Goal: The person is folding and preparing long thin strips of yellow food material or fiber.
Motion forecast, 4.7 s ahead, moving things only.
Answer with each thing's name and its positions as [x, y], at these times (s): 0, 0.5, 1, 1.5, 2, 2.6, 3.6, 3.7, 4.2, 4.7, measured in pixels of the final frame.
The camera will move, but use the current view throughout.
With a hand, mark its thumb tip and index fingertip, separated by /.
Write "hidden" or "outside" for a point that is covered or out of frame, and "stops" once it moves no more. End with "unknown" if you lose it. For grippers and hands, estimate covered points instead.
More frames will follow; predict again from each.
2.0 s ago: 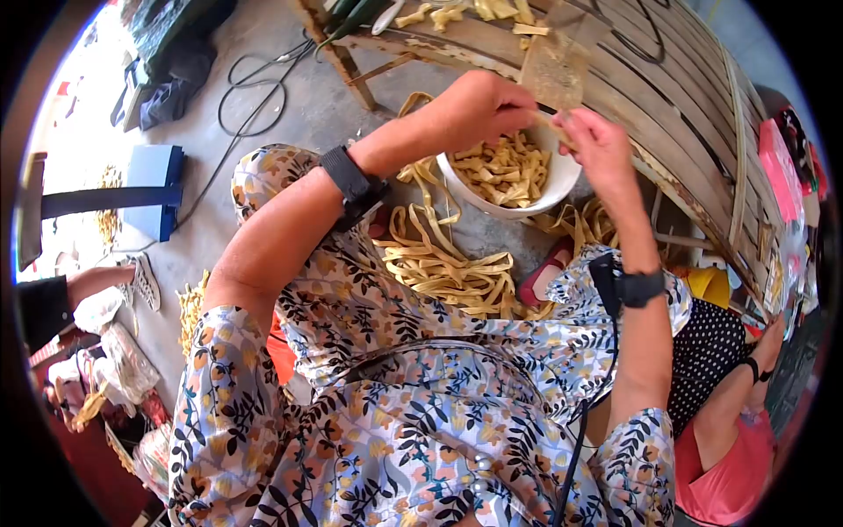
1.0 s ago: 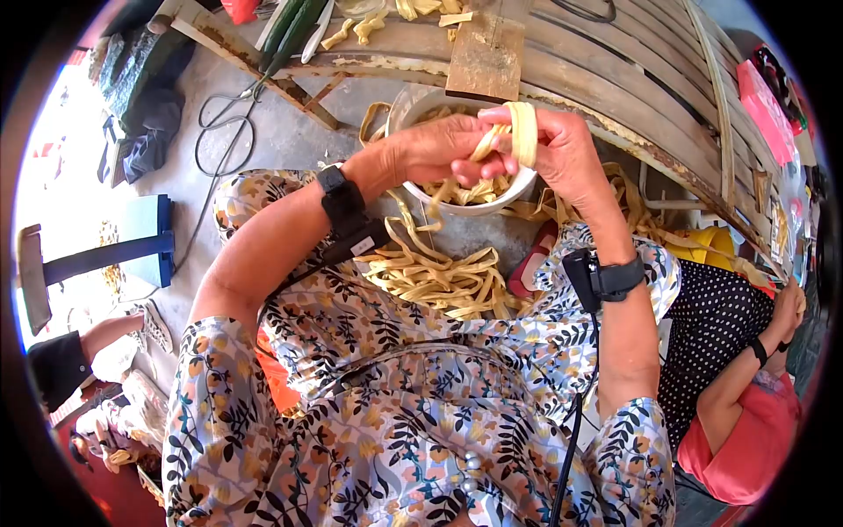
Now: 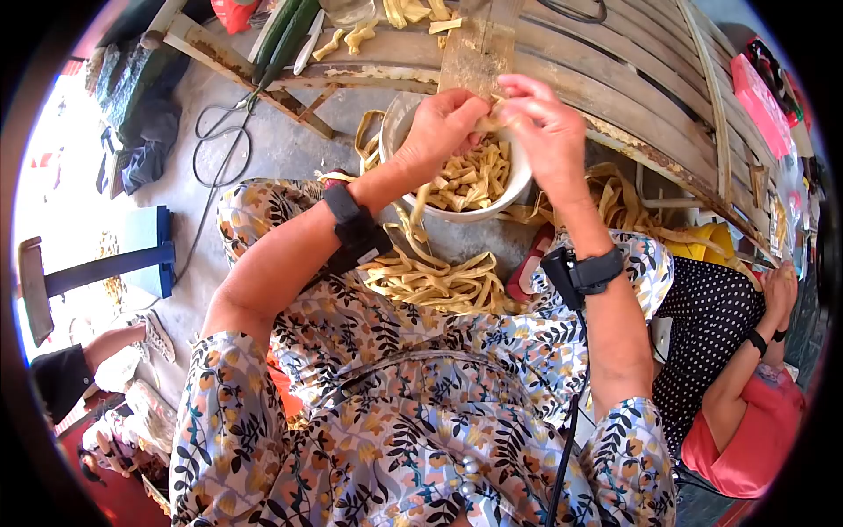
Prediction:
long yellow tofu skin strip: [490, 120] [500, 113] [490, 100] [492, 59] [497, 83] [495, 69] [487, 26] [483, 18] [475, 19] [473, 68]
left hand: [496, 107]/[493, 108] [478, 114]/[484, 135] [473, 99]/[475, 120] [459, 62]/[465, 73] [495, 85]/[494, 93] [497, 78]/[495, 78] [450, 24]/[454, 32] [448, 19]/[449, 28] [447, 21]/[446, 25] [466, 73]/[466, 66]
right hand: [502, 114]/[500, 105] [524, 104]/[518, 99] [508, 90]/[500, 99] [537, 44]/[530, 51] [502, 68]/[500, 86] [517, 52]/[510, 72] [536, 28]/[530, 29] [529, 20]/[524, 22] [515, 23]/[514, 27] [545, 60]/[540, 57]

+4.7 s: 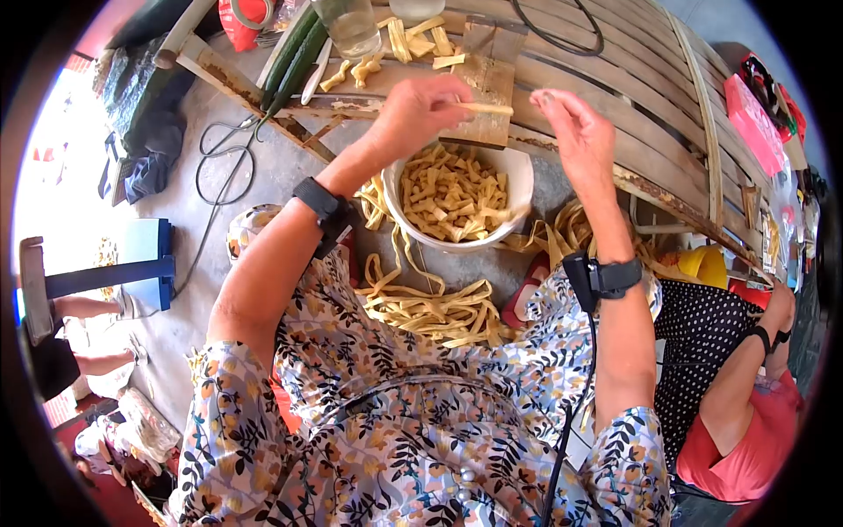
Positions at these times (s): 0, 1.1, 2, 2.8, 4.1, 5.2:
long yellow tofu skin strip: [474, 108] [489, 149] [503, 132] [490, 147] [484, 56] [484, 184]
left hand: [468, 113]/[468, 106] [493, 146]/[505, 163] [489, 126]/[495, 145] [470, 147]/[468, 169] [462, 56]/[461, 59] [455, 162]/[458, 162]
right hand: [541, 101]/[537, 98] [484, 146]/[486, 126] [532, 111]/[534, 114] [510, 137]/[502, 133] [515, 56]/[510, 63] [494, 199]/[489, 200]

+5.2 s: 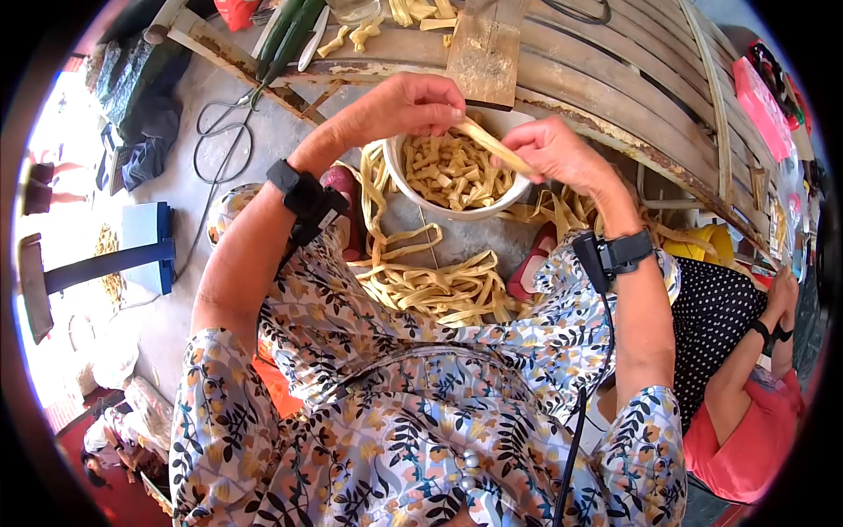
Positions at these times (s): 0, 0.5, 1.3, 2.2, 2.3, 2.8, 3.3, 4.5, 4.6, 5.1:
long yellow tofu skin strip: [490, 142] [499, 124] [494, 104] [500, 111] [497, 107] [493, 111] [500, 102] [476, 113] [491, 94] [492, 52]
left hand: [459, 119]/[462, 120] [495, 122]/[514, 141] [496, 108]/[486, 99] [490, 115]/[495, 128] [488, 108]/[493, 122] [482, 113]/[487, 131] [476, 104]/[485, 125] [491, 98]/[494, 88] [492, 103]/[493, 97] [464, 59]/[466, 70]
right hand: [501, 158]/[496, 161] [492, 127]/[480, 115] [491, 116]/[492, 109] [499, 106]/[495, 99] [509, 99]/[503, 95] [512, 105]/[502, 100] [529, 86]/[516, 88] [498, 86]/[493, 92] [510, 74]/[507, 79] [540, 44]/[531, 45]

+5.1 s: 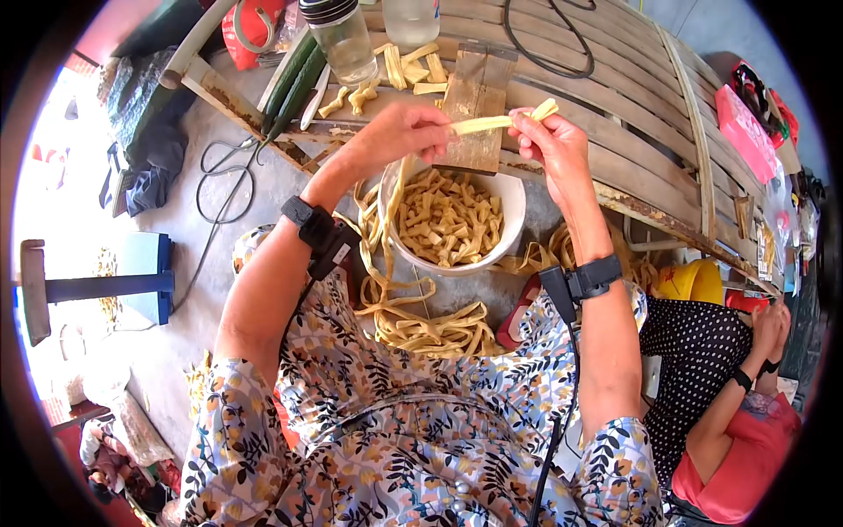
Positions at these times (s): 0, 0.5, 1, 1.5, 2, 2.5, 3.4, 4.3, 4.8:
long yellow tofu skin strip: [478, 125] [473, 80] [460, 131] [481, 210] [495, 167] [488, 185] [477, 176] [496, 164] [483, 167]
left hand: [452, 133]/[454, 142] [451, 81]/[449, 85] [451, 136]/[447, 132] [463, 208]/[454, 197] [478, 160]/[489, 166] [481, 190]/[498, 217] [483, 165]/[476, 166] [491, 174]/[500, 189] [472, 170]/[478, 192]
right hand: [521, 116]/[514, 116] [511, 82]/[508, 82] [506, 160]/[508, 150] [484, 211]/[484, 217] [574, 185]/[490, 183] [477, 191]/[467, 174] [484, 171]/[482, 166] [524, 139]/[516, 138] [500, 157]/[498, 153]

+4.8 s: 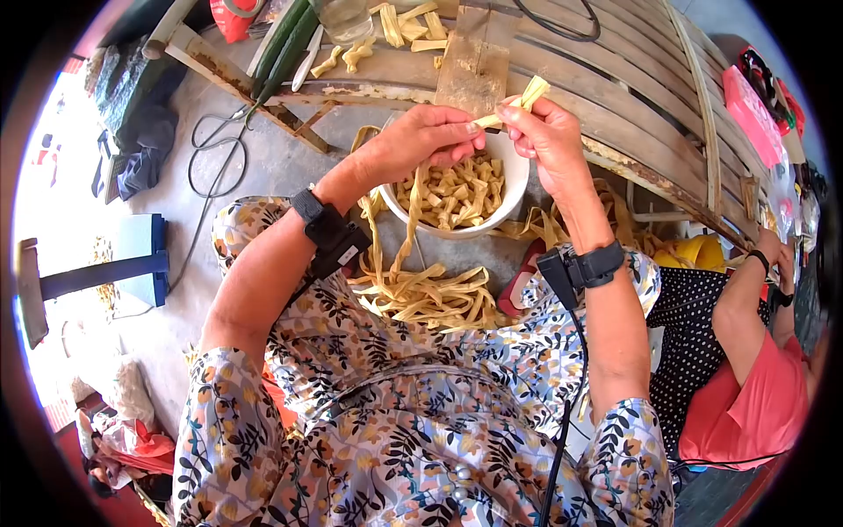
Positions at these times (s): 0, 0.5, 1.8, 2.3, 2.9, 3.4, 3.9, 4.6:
long yellow tofu skin strip: [487, 121] [484, 35] [471, 132] [486, 145] [500, 168] [499, 164] [482, 169] [472, 141]
left hand: [475, 124]/[482, 148] [464, 37]/[462, 47] [460, 129]/[475, 146] [461, 146]/[464, 136] [471, 174]/[471, 174] [465, 131]/[479, 155] [497, 171]/[509, 179] [477, 141]/[469, 127]
right hand: [505, 111]/[503, 107] [519, 34]/[517, 37] [521, 118]/[514, 104] [514, 110]/[505, 105] [524, 164]/[519, 159] [471, 190]/[454, 166] [475, 177]/[472, 155] [476, 144]/[476, 138]

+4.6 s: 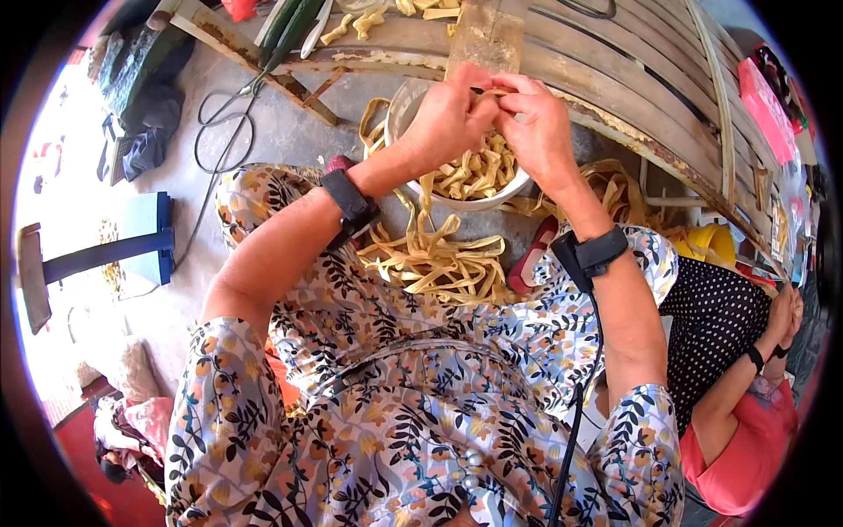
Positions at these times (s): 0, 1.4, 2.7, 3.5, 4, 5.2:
long yellow tofu skin strip: [487, 105] [496, 67] [462, 41] [492, 126] [508, 119] [514, 89]
left hand: [494, 104]/[485, 91] [455, 77]/[457, 93] [447, 53]/[459, 48] [451, 101]/[452, 102] [501, 116]/[521, 138] [500, 96]/[504, 109]
right hand: [492, 108]/[492, 103] [567, 49]/[554, 55] [525, 76]/[525, 74] [519, 138]/[515, 139] [492, 116]/[483, 104] [541, 76]/[537, 69]

